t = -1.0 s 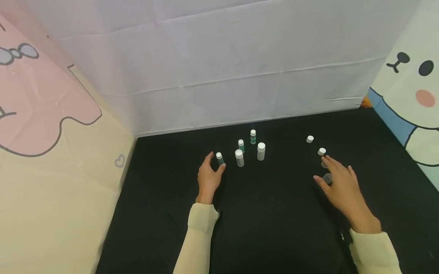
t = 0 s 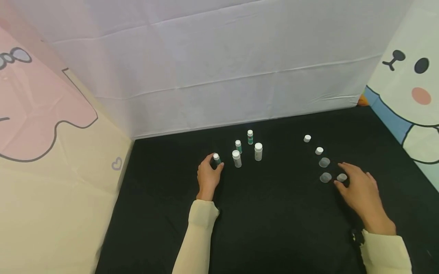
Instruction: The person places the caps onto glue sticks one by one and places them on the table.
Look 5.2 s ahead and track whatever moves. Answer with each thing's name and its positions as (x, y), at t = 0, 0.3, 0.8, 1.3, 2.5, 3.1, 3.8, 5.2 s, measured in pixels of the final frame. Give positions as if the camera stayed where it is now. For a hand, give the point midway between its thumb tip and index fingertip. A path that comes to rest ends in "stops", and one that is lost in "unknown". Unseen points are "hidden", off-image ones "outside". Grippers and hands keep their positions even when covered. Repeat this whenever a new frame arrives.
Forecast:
green and white glue stick: (217, 160) (217, 160) (216, 161) (217, 163) (227, 173) (236, 175) (240, 176) (244, 178)
small white cap: (342, 177) (342, 177) (343, 179) (341, 175) (283, 175) (262, 179) (253, 179) (250, 178)
left hand: (218, 158) (218, 158) (219, 159) (217, 160) (229, 171) (237, 173) (242, 174) (246, 176)
right hand: (338, 174) (339, 177) (341, 178) (339, 175) (280, 175) (261, 179) (252, 180) (250, 179)

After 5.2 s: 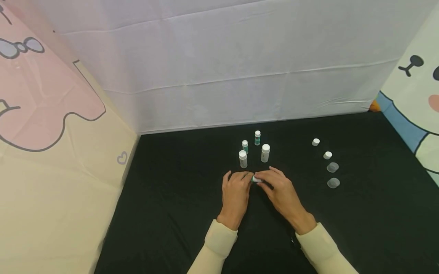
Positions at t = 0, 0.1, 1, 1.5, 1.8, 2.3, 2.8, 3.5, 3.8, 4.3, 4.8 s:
green and white glue stick: (250, 179) (250, 179) (252, 182) (252, 183) (251, 182) (240, 180) (224, 178) (209, 176) (202, 175) (193, 174) (186, 172)
small white cap: (257, 180) (257, 180) (257, 183) (258, 184) (258, 182) (247, 179) (231, 177) (216, 175) (208, 174) (199, 172) (192, 170)
left hand: (252, 177) (252, 178) (249, 180) (250, 181) (250, 180) (240, 178) (226, 177) (211, 175) (204, 174) (195, 173) (187, 172)
right hand: (256, 180) (256, 180) (255, 182) (255, 182) (255, 181) (260, 182) (275, 180) (292, 177) (301, 176) (314, 175) (326, 172)

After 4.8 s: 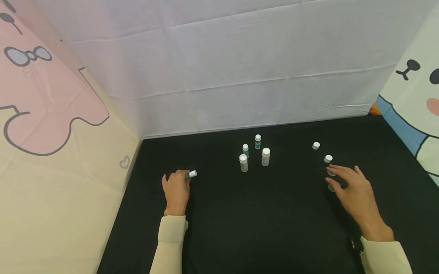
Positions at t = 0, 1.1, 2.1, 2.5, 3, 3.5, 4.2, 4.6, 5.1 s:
green and white glue stick: (187, 176) (177, 173) stops
small white cap: (193, 174) (183, 171) stops
clear plastic cap: (332, 186) (332, 186) (332, 186) (334, 186) (333, 186) (334, 186) (329, 184) (323, 182) (318, 183)
left hand: (188, 176) (177, 173) (175, 172) (176, 170) (176, 170) (178, 168) (188, 166) (196, 164) (208, 164)
right hand: (326, 174) (335, 183) (333, 188) (332, 188) (332, 188) (333, 188) (328, 186) (322, 184) (316, 183)

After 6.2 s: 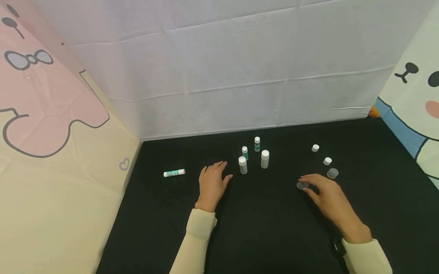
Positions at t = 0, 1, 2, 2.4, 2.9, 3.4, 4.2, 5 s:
clear plastic cap: (303, 185) (292, 185) (289, 187) (289, 188) (286, 188) (283, 188) (269, 184) (263, 186)
thick white glue stick: (243, 165) (243, 165) (243, 165) (245, 167) (247, 170) (249, 174) (253, 180) (254, 183)
left hand: (228, 169) (238, 167) (244, 165) (246, 165) (248, 167) (250, 172) (252, 179) (255, 182)
right hand: (302, 185) (291, 186) (288, 187) (287, 187) (285, 188) (282, 188) (269, 187) (265, 193)

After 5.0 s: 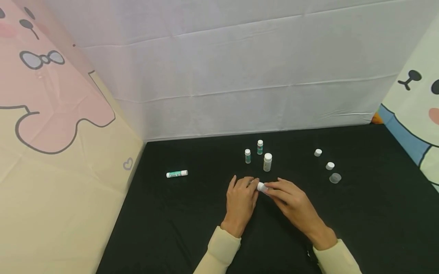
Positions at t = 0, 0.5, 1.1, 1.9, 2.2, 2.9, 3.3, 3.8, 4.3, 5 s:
clear plastic cap: (265, 188) (264, 189) (264, 188) (264, 188) (263, 188) (262, 187) (261, 188) (262, 184) (260, 184) (241, 181)
thick white glue stick: (257, 185) (256, 187) (257, 187) (259, 187) (258, 187) (257, 187) (256, 188) (255, 184) (251, 183) (233, 181)
left hand: (257, 184) (256, 186) (257, 186) (256, 184) (258, 183) (256, 185) (252, 186) (252, 181) (248, 180) (231, 179)
right hand: (267, 194) (265, 192) (266, 192) (265, 191) (264, 190) (265, 191) (262, 192) (262, 188) (266, 189) (274, 186)

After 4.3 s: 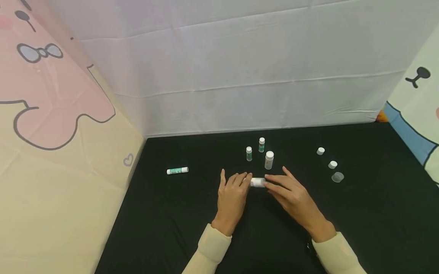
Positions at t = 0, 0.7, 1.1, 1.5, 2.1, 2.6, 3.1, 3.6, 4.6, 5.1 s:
clear plastic cap: (261, 183) (242, 179) (233, 177) (226, 177) (214, 176) (205, 175) (198, 176) (191, 175) (184, 178) (185, 178)
thick white glue stick: (252, 182) (233, 179) (224, 178) (217, 179) (206, 179) (197, 178) (189, 180) (183, 179) (177, 180) (177, 179)
left hand: (249, 178) (232, 177) (222, 176) (215, 178) (205, 178) (196, 178) (188, 179) (182, 179) (174, 181) (174, 180)
right hand: (267, 188) (276, 185) (281, 184) (290, 182) (312, 179) (327, 179) (332, 174) (341, 176) (340, 179) (338, 181)

